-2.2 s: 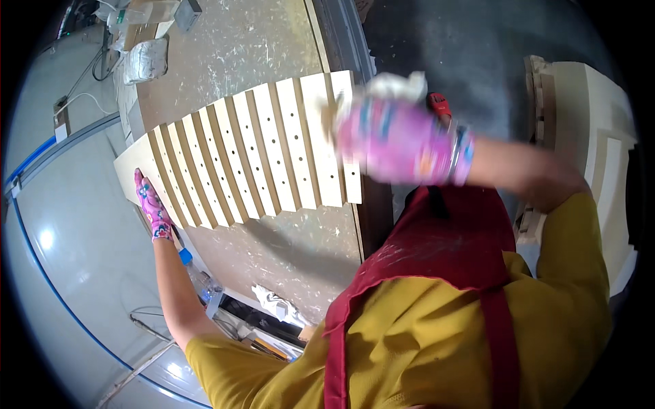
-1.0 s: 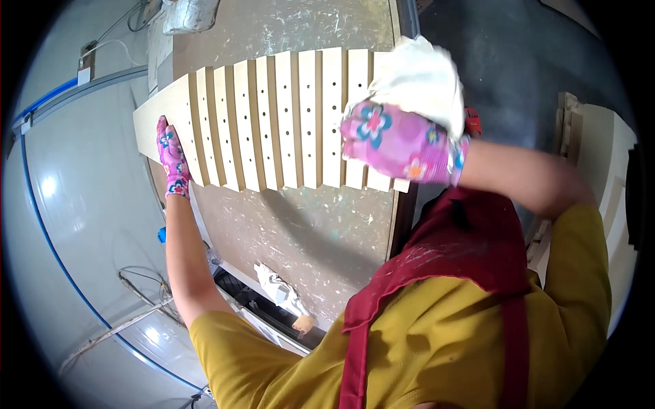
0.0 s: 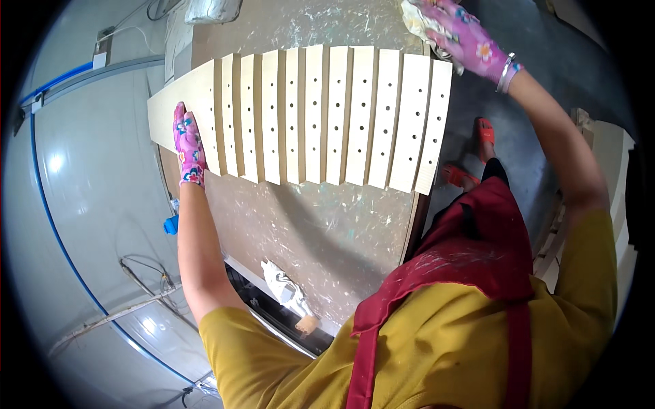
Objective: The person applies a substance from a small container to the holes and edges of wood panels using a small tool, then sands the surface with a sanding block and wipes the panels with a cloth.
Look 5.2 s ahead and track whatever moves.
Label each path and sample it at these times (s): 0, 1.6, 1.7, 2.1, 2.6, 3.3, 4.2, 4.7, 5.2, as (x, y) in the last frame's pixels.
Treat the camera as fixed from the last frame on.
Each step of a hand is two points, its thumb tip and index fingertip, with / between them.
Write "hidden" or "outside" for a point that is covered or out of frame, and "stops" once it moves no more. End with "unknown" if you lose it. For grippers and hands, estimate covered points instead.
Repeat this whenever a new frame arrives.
stack of pale wood panels with drilled holes: (287, 115) (287, 115) (287, 115) (287, 115) (287, 115) (287, 115) (257, 123) (248, 126) (256, 127)
cream wiping cloth: (422, 22) (332, 51) (338, 10) (302, 27) (271, 30) (230, 33) outside stops
left hand: (186, 114)/(182, 105) (189, 114)/(184, 105) (190, 114)/(184, 104) (191, 112)/(185, 103) (192, 114)/(185, 105) (195, 116)/(186, 106) (196, 132)/(176, 142) (204, 153)/(222, 149) (243, 176)/(260, 166)
right hand: (429, 29)/(420, 5) (357, 118)/(338, 115) (375, 50)/(353, 48) (314, 78)/(296, 70) (279, 64)/(268, 62) (232, 97)/(216, 96) (207, 52)/(217, 55) (202, 88)/(213, 75) (256, 73)/(251, 61)

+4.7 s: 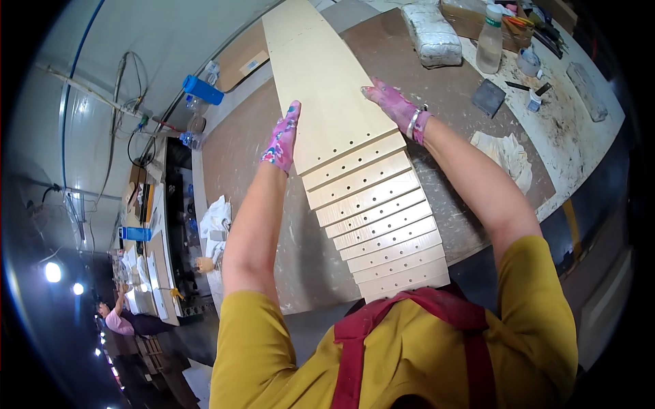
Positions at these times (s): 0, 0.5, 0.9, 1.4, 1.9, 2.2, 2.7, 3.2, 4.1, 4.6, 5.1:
stack of pale wood panels with drilled holes: (338, 128) (345, 142) (351, 165) (356, 177) (360, 179) (357, 180) (363, 178) stops
cream wiping cloth: (504, 158) (504, 158) (504, 158) (468, 155) (479, 196) (427, 185) (394, 186) (476, 172) (423, 191) (422, 219) (492, 216)
left hand: (296, 104)/(306, 113) (310, 181)/(320, 178) (308, 198)/(325, 198) (313, 191)/(330, 190) (316, 193)/(324, 182) (313, 193)/(319, 181) (345, 154)/(330, 124) stops
right hand: (363, 90)/(373, 79) (401, 167)/(406, 138) (445, 164)/(446, 132) (474, 141)/(465, 130) (466, 187)/(450, 168) (424, 217)/(409, 205) (398, 219)/(392, 205) (472, 175)/(469, 164) (436, 214)/(431, 204) (430, 231)/(415, 217) (484, 185)/(486, 176)

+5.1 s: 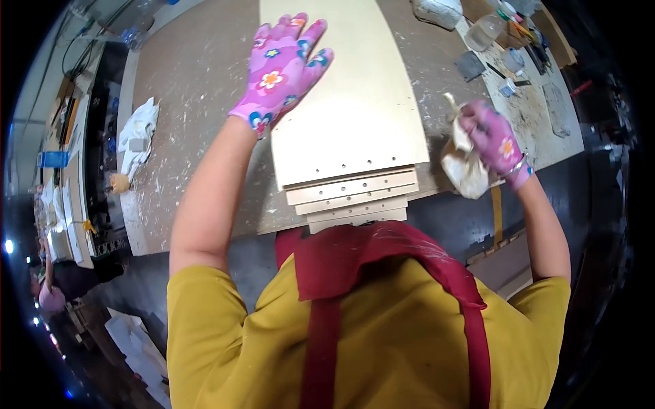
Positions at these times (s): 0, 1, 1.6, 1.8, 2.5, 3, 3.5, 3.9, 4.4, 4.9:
cream wiping cloth: (464, 158) (465, 133) (499, 114) (513, 95) (540, 38) (483, 3) (546, 40) (503, 106) (479, 121) (477, 113)
clear plastic bottle with white cap and green label: (485, 32) (485, 32) (485, 32) (485, 32) (485, 32) (485, 30) (510, 40) (483, 93) (478, 88) (471, 81)
left hand: (327, 51)/(320, 20) (324, 48)/(318, 20) (313, 51)/(310, 24) (308, 52)/(306, 26) (300, 57)/(303, 30) (305, 60)/(304, 31) (486, 60)/outside (457, 101)/(476, 64) (448, 74)/(479, 59) (445, 76)/(463, 53)
right hand: (463, 127)/(463, 120) (473, 131)/(476, 123) (522, 109)/(515, 100) (529, 93)/(521, 84) (545, 30)/(553, 23) (487, 14)/outside (549, 47)/(550, 25) (522, 109)/(510, 92) (500, 119)/(486, 107) (504, 109)/(486, 94)

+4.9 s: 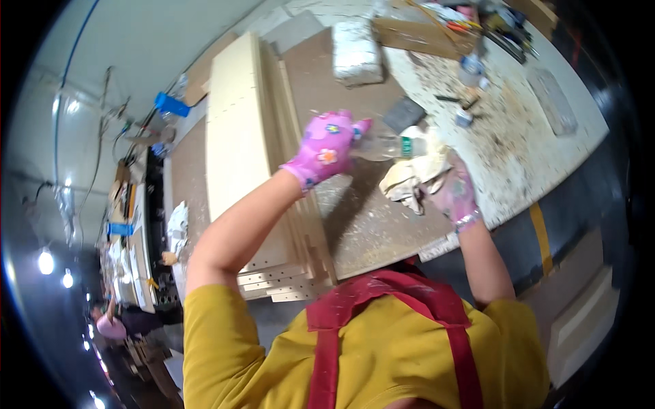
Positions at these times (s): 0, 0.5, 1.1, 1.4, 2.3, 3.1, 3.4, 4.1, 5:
cream wiping cloth: (418, 172) (448, 162) (407, 193) (261, 243) (255, 258) (318, 270) (252, 250) (297, 264) (236, 253)
clear plastic bottle with white cap and green label: (384, 147) (382, 73) (372, 78) stops
left hand: (354, 156)/(368, 119) (391, 89)/(369, 62) (274, 153)/(271, 124) (266, 163)/(264, 136) (269, 158)/(266, 132) stops
right hand: (451, 152)/(429, 143) (481, 167)/(465, 154) (445, 187)/(443, 167) (318, 242)/(301, 222) (305, 254)/(293, 240) (363, 269)/(355, 249) (304, 248)/(289, 229) (349, 266)/(334, 247) (297, 251)/(276, 232)

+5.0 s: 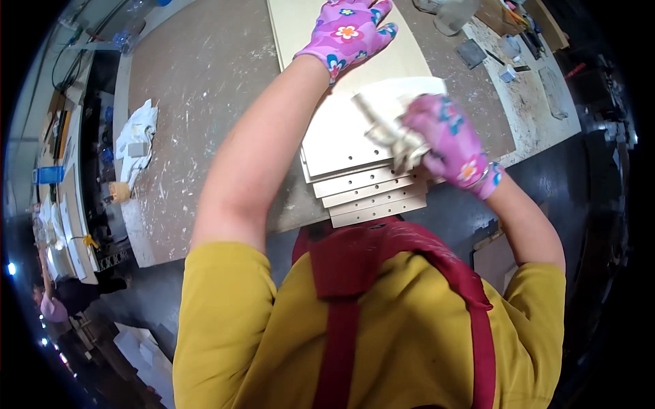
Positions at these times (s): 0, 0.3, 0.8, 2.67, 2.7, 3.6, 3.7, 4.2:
stack of pale wood panels with drilled holes: (353, 87) (353, 87) (353, 87) (343, 99) (338, 102) (380, 69) (398, 66) (417, 42)
cream wiping cloth: (397, 121) (411, 102) (501, 97) (504, 89) stops
left hand: (394, 29)/(386, 3) (387, 30)/(382, 6) (371, 16)/(377, 9) (253, 75)/(270, 76) (244, 88)/(260, 85) (346, 131)/(367, 133) (370, 121)/(383, 123) (275, 19)/(277, 14)
right hand: (433, 139)/(417, 108) (403, 138)/(391, 103) (499, 94)/(501, 80) (429, 101)/(418, 88) (435, 120)/(423, 108) (453, 118)/(432, 104) (470, 123)/(455, 111) (519, 179)/(503, 173)

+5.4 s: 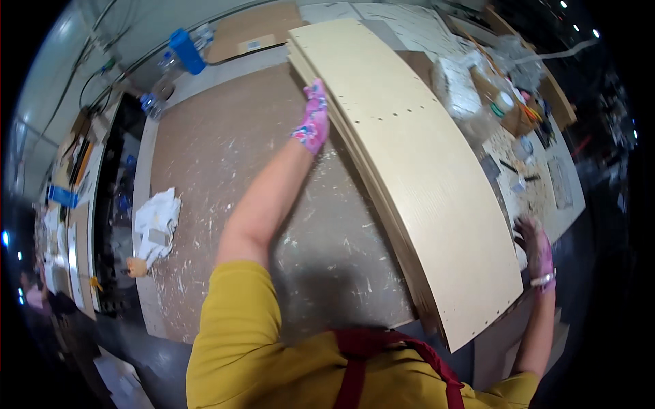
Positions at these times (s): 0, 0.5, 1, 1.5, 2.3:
stack of pale wood panels with drilled holes: (420, 174) (423, 150) (435, 168) (432, 218) (385, 243)
left hand: (323, 78)/(337, 80) (344, 69)/(336, 77) (356, 123)/(362, 120) (374, 160)/(385, 162) (325, 195)/(333, 193)
right hand: (539, 227)/(521, 221) (475, 121)/(452, 128) (468, 113)/(446, 121) (492, 217)/(475, 217) (434, 279)/(425, 261)

